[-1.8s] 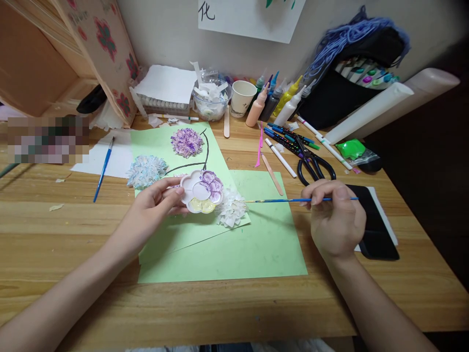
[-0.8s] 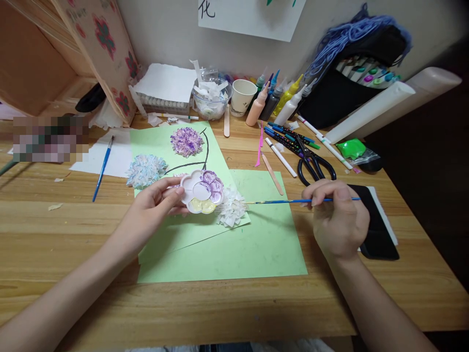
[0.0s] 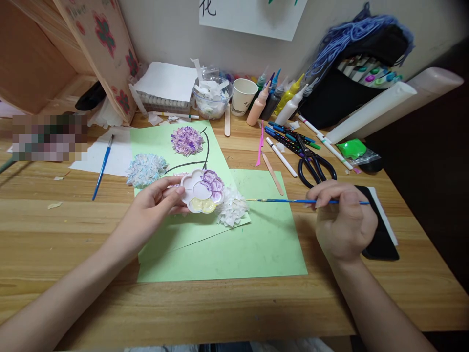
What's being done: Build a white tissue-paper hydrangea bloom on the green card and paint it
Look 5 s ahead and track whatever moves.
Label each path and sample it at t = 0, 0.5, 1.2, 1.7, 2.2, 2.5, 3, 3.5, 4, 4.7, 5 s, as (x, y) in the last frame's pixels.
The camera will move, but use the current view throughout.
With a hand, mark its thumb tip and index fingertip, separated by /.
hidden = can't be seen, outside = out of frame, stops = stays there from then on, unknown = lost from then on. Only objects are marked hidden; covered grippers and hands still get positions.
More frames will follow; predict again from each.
long blue paintbrush with yellow tip: (306, 201) (268, 216) (290, 202) (308, 197) (309, 200) (309, 200) (311, 204) (317, 206) (321, 203) (311, 201) (311, 200)
right hand: (349, 191)/(321, 209) (305, 220)/(282, 222) (330, 201)/(310, 205) (356, 186)/(324, 201) (353, 195)/(318, 206) (355, 196)/(320, 206) (363, 200)/(326, 211) (366, 201)/(329, 214) (370, 192)/(343, 211) (360, 187)/(334, 204) (359, 183)/(333, 201)

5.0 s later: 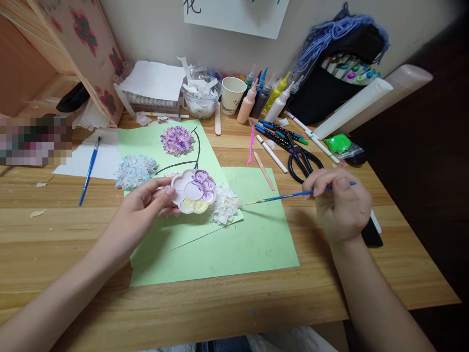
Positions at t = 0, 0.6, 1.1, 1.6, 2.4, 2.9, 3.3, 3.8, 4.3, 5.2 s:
white flower-shaped paint palette: (193, 191) (194, 192) (197, 196) (198, 196) (197, 196) (197, 195) (198, 195) (197, 195) (197, 195) (200, 200)
long blue paintbrush with yellow tip: (298, 195) (309, 190) (303, 199) (299, 200) (298, 201) (298, 199) (305, 199) (299, 199) (308, 196) (268, 212)
left hand: (180, 187)/(180, 180) (180, 188)/(181, 179) (184, 192)/(187, 184) (183, 191)/(185, 183) (183, 191)/(186, 182) (182, 191)/(185, 181) (183, 192)/(187, 183) (182, 192)/(187, 183) (183, 191)/(186, 183) (187, 195)/(190, 188)
right hand: (341, 176)/(318, 194) (363, 172)/(331, 190) (364, 185)/(324, 203) (348, 186)/(312, 202) (347, 187)/(312, 203) (346, 186)/(311, 201) (360, 182)/(320, 201) (348, 185)/(312, 201) (366, 180)/(324, 198) (307, 213)/(279, 220)

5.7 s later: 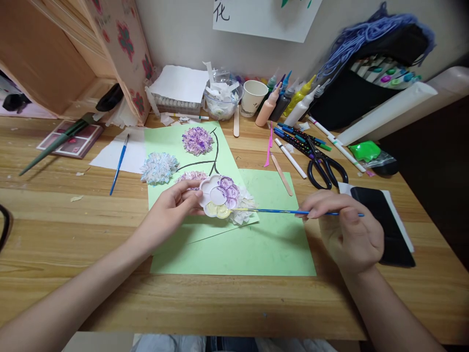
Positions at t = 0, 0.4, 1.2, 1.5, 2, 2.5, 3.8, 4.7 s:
white flower-shaped paint palette: (218, 197) (218, 195) (216, 194) (217, 194) (215, 193) stops
long blue paintbrush with yellow tip: (298, 212) (300, 215) (291, 219) (289, 219) (312, 195) (315, 198) (298, 188) (300, 187)
left hand: (207, 190)/(209, 184) (206, 190)/(208, 184) (204, 189)/(207, 182) (203, 188)/(206, 182) (203, 186)/(203, 181) (201, 184)/(200, 178) stops
right hand: (348, 210)/(313, 218) (347, 213)/(314, 222) (336, 221)/(303, 226) (335, 221)/(302, 225) (380, 199)/(340, 204) (361, 192)/(327, 204) (339, 175)/(316, 187) (342, 174)/(318, 187)

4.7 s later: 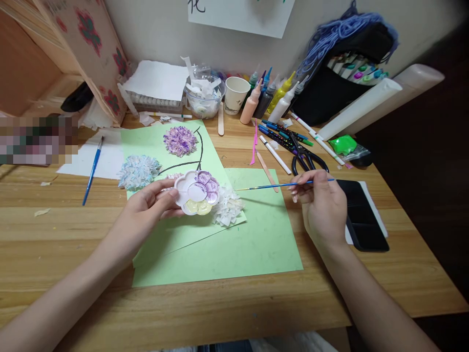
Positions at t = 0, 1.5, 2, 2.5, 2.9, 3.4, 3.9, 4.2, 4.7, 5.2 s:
white flower-shaped paint palette: (197, 193) (197, 193) (197, 193) (197, 193) (197, 194) (197, 194) (202, 200) (202, 201) (200, 198) (200, 197)
long blue paintbrush with yellow tip: (284, 185) (291, 194) (292, 195) (295, 195) (298, 194) (294, 193) (268, 212) (273, 213) (295, 189) (291, 191)
left hand: (182, 189)/(182, 183) (182, 190)/(183, 183) (182, 189)/(183, 181) (182, 189)/(183, 180) (181, 188)/(183, 179) (182, 189)/(184, 179) (188, 194)/(191, 187) (188, 195)/(191, 190) (186, 193)/(189, 186) (185, 192)/(188, 185)
right hand: (321, 171)/(300, 184) (332, 185)/(303, 198) (334, 186)/(303, 198) (339, 185)/(306, 199) (345, 184)/(313, 198) (340, 180)/(311, 195) (309, 210)/(284, 219) (314, 211)/(287, 219) (342, 176)/(312, 190) (333, 178)/(305, 192)

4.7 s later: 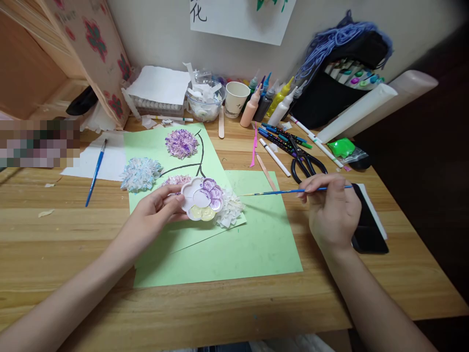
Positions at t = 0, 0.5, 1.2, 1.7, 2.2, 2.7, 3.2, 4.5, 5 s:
long blue paintbrush with yellow tip: (295, 191) (290, 192) (301, 192) (256, 218) (290, 188) (278, 193) (282, 192) (285, 194) (285, 192)
right hand: (340, 178)/(311, 191) (331, 180)/(304, 193) (348, 181)/(316, 193) (293, 221)/(268, 223) (337, 185)/(309, 194) (317, 184)/(295, 194) (318, 187)/(294, 196) (321, 186)/(298, 196) (322, 186)/(298, 194)

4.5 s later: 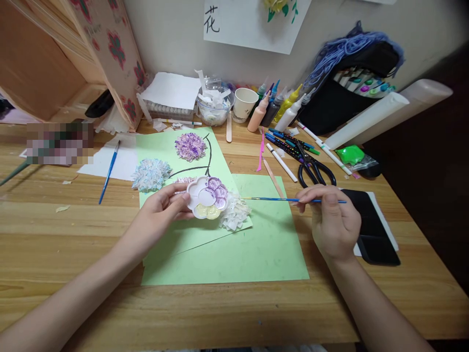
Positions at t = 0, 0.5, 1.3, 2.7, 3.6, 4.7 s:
long blue paintbrush with yellow tip: (293, 199) (293, 197) (295, 199) (292, 202) (283, 197) (280, 195)
right hand: (330, 193)/(306, 202) (331, 192)/(307, 200) (340, 193)/(313, 202) (334, 200)/(307, 207) (319, 192)/(297, 199) (316, 190)/(295, 197)

